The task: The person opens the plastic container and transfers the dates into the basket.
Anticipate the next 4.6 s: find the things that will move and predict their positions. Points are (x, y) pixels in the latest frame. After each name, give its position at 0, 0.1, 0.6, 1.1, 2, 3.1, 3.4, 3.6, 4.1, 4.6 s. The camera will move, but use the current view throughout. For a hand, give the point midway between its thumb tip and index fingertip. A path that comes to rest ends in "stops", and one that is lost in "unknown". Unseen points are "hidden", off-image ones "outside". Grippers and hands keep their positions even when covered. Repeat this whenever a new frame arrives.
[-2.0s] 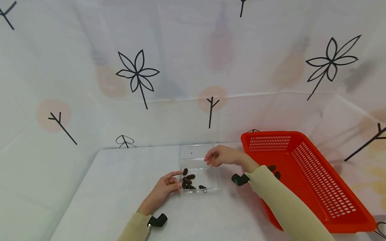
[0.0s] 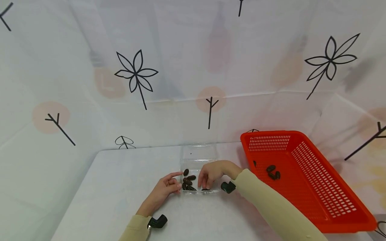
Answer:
small dark brown date: (205, 189) (205, 190) (207, 190) (211, 190) (214, 173) (271, 164) (270, 168) (262, 170) stops
right hand: (210, 189) (210, 189) (212, 191) (212, 192) (215, 172) (275, 162) (278, 165) (279, 164) (272, 158) (247, 154)

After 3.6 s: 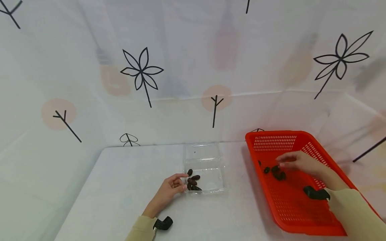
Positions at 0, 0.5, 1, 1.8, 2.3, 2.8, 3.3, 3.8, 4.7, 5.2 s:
oval dark brown date: (195, 177) (195, 177) (195, 177) (195, 177) (195, 177) (195, 178) (196, 180) (196, 177) (224, 158) (257, 155)
right hand: (284, 164) (277, 158) (252, 154) (217, 167) (207, 175) (200, 181) (199, 181) (200, 178) (229, 158) (262, 155)

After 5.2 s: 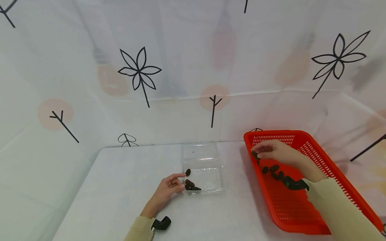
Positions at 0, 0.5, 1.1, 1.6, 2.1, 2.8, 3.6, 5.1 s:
oval dark brown date: (256, 155) (284, 160) (293, 167) (287, 176) stops
right hand: (261, 155) (290, 160) (299, 168) (301, 164) (287, 155) (244, 158) (209, 169) (196, 186)

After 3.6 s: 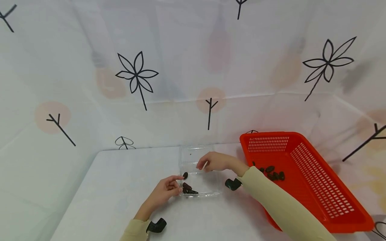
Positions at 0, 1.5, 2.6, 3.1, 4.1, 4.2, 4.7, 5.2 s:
long brown date: (188, 187) (190, 186) (215, 168) (242, 163) (268, 180) (268, 180) (264, 186) (264, 186)
right hand: (206, 171) (194, 188) (220, 168) (248, 162) (274, 179) (275, 179) (271, 167) (238, 159)

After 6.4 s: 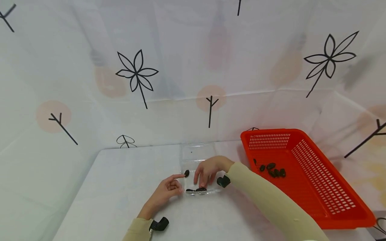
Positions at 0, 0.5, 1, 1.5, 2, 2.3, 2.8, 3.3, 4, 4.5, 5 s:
tapered dark brown date: (202, 189) (203, 190) (203, 188) (211, 175) (229, 165) (243, 163) (266, 171) (279, 179) (280, 215) stops
right hand: (204, 186) (209, 193) (207, 190) (215, 175) (233, 166) (248, 164) (272, 171) (285, 180) (286, 179) (283, 172) (263, 163)

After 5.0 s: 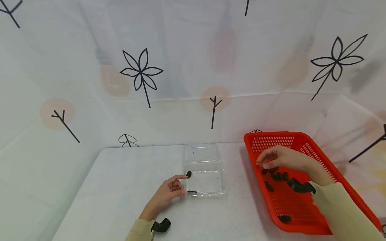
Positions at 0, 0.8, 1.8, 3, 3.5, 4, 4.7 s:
dark brown date: (192, 192) (192, 192) (193, 192) (194, 187) (205, 175) (228, 164) (273, 166)
right hand: (267, 166) (223, 173) (201, 188) (201, 188) (211, 177) (234, 165) (280, 167)

